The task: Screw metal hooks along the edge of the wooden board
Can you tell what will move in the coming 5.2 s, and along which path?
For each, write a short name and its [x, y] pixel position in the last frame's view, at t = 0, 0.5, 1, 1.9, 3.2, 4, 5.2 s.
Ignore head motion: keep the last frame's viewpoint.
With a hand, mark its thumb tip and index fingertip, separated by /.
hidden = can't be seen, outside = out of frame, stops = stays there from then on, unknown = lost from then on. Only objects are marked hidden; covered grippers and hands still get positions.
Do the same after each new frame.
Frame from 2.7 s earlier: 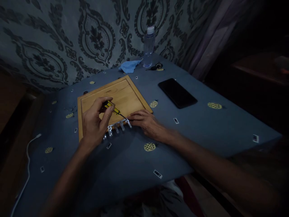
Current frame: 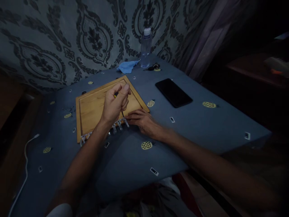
yellow and black screwdriver: [121, 107] [116, 108] [118, 108] [119, 108] [115, 109] [117, 110] [115, 115]
left hand: [134, 82]/[128, 94] [125, 78]/[121, 93] [125, 82]/[123, 94] [129, 81]/[125, 93] [119, 83]/[120, 95] [124, 87]/[123, 98] [128, 94]/[127, 102]

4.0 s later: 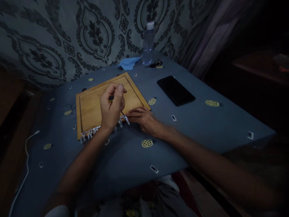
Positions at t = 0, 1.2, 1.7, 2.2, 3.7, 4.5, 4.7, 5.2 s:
yellow and black screwdriver: [118, 107] [115, 112] [108, 104] [114, 106] [119, 106] [115, 105] [116, 105] [118, 105]
left hand: [126, 83]/[125, 95] [130, 90]/[128, 98] [115, 93]/[111, 85] [120, 99]/[119, 94] [124, 107]/[120, 101] [121, 103]/[113, 98] [122, 103]/[117, 99] [122, 104]/[117, 100]

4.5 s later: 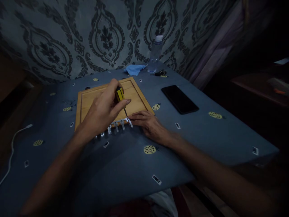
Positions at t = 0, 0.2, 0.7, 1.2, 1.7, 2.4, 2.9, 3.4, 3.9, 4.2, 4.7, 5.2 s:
left hand: [130, 102]/[122, 95] [130, 103]/[125, 97] [129, 104]/[125, 98] [130, 105]/[126, 101] [128, 105]/[129, 99] [123, 97]/[121, 90] [126, 103]/[127, 95] [128, 105]/[128, 97] [128, 105]/[130, 95] [127, 105]/[129, 92] [131, 112]/[129, 115] [128, 114]/[129, 119]

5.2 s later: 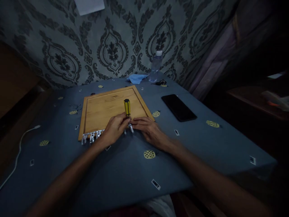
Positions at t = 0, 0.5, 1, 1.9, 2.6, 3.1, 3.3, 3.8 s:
yellow and black screwdriver: [128, 111] [128, 111] [129, 111] [132, 113] [133, 114] [139, 111] [137, 112] [137, 112]
left hand: [130, 119]/[131, 124] [130, 119]/[131, 121] [133, 133]/[129, 123] stops
right hand: [141, 128]/[128, 128] [128, 112]/[125, 104] [125, 109]/[132, 116] [128, 116]/[130, 117] [129, 116]/[131, 120] [134, 114]/[134, 110] [133, 114]/[133, 111] [132, 114]/[133, 115]

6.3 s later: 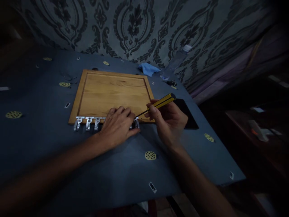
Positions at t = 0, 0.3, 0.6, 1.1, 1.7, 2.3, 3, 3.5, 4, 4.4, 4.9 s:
yellow and black screwdriver: [157, 105] [156, 105] [156, 106] [160, 101] [137, 103] stops
small dark screw: hidden hidden hidden hidden hidden hidden [137, 116] [145, 108] [129, 103] hidden hidden
left hand: [138, 129]/[132, 120] [138, 129]/[132, 120] [138, 130]/[132, 120] [138, 129]/[133, 119] [139, 129]/[134, 118] [139, 128]/[134, 119] [138, 129]/[134, 119] [138, 130]/[133, 120] [141, 129]/[135, 117] [138, 127]/[138, 110] unknown
right hand: [148, 105]/[149, 102] [148, 106]/[149, 102] [146, 106]/[149, 105] [155, 96]/[157, 100] [142, 104]/[142, 112] [137, 115]/[138, 122] [138, 114]/[140, 123] [145, 105]/[143, 112] [131, 103]/[131, 106] [78, 93]/[79, 95] [70, 93]/[71, 87]

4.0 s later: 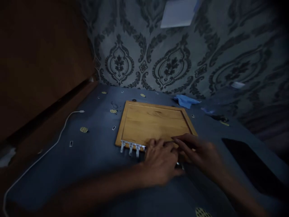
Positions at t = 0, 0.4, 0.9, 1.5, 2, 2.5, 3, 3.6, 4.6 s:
yellow and black screwdriver: [184, 143] [184, 143] [184, 143] [184, 143] [184, 143] [184, 143] [184, 143] [184, 143] [202, 143]
small dark screw: hidden hidden hidden [129, 113] [184, 150] [180, 156] stops
left hand: [186, 172]/[176, 154] [181, 168]/[180, 147] unknown
right hand: [174, 139]/[172, 141] [123, 120]/[123, 121] [115, 118]/[116, 113] [129, 113]/[128, 113] [183, 151]/[186, 154] [180, 158]/[184, 161] [178, 158]/[182, 161] [177, 158]/[185, 163] [211, 143]/[209, 142]

